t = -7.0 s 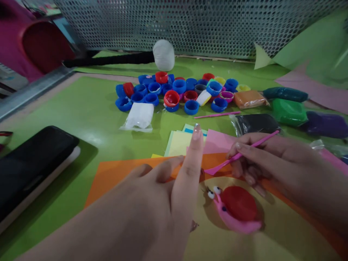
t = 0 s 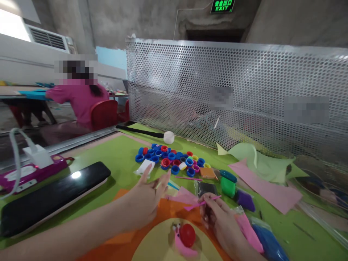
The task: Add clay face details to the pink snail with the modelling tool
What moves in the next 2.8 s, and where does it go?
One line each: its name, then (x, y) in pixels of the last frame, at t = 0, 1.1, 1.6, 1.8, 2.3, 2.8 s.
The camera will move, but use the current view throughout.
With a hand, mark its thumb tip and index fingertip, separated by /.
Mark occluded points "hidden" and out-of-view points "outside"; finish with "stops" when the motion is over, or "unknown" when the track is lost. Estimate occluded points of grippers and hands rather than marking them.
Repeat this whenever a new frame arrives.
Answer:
right hand: (202, 195)/(199, 199) (200, 193)/(197, 199) (201, 194)/(199, 200) (200, 195)/(198, 202) (196, 200)/(197, 207) (196, 196)/(198, 206)

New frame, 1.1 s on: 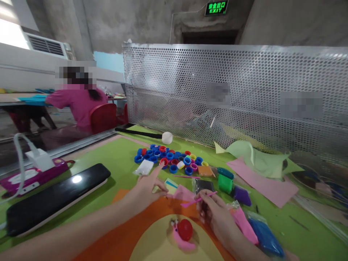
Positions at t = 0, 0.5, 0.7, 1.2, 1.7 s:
right hand: (197, 190)/(195, 196) (199, 191)/(197, 197) (197, 192)/(195, 198) (192, 196)/(195, 203) (193, 193)/(195, 202)

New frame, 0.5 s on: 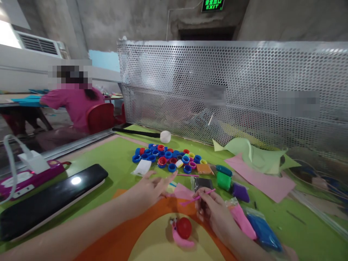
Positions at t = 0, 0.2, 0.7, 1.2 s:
right hand: (197, 189)/(195, 195) (196, 190)/(194, 196) (191, 194)/(193, 201) (191, 191)/(194, 200)

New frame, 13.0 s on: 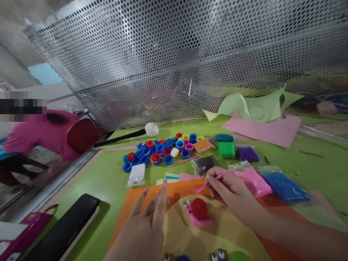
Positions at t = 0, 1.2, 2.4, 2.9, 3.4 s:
pink plastic modelling tool: (211, 182) (208, 189) (180, 176) (175, 177) (181, 164)
right hand: (206, 176)/(210, 188) (202, 186)/(204, 198) (176, 173)/(178, 183) (174, 173)/(176, 181) (173, 168)/(177, 175)

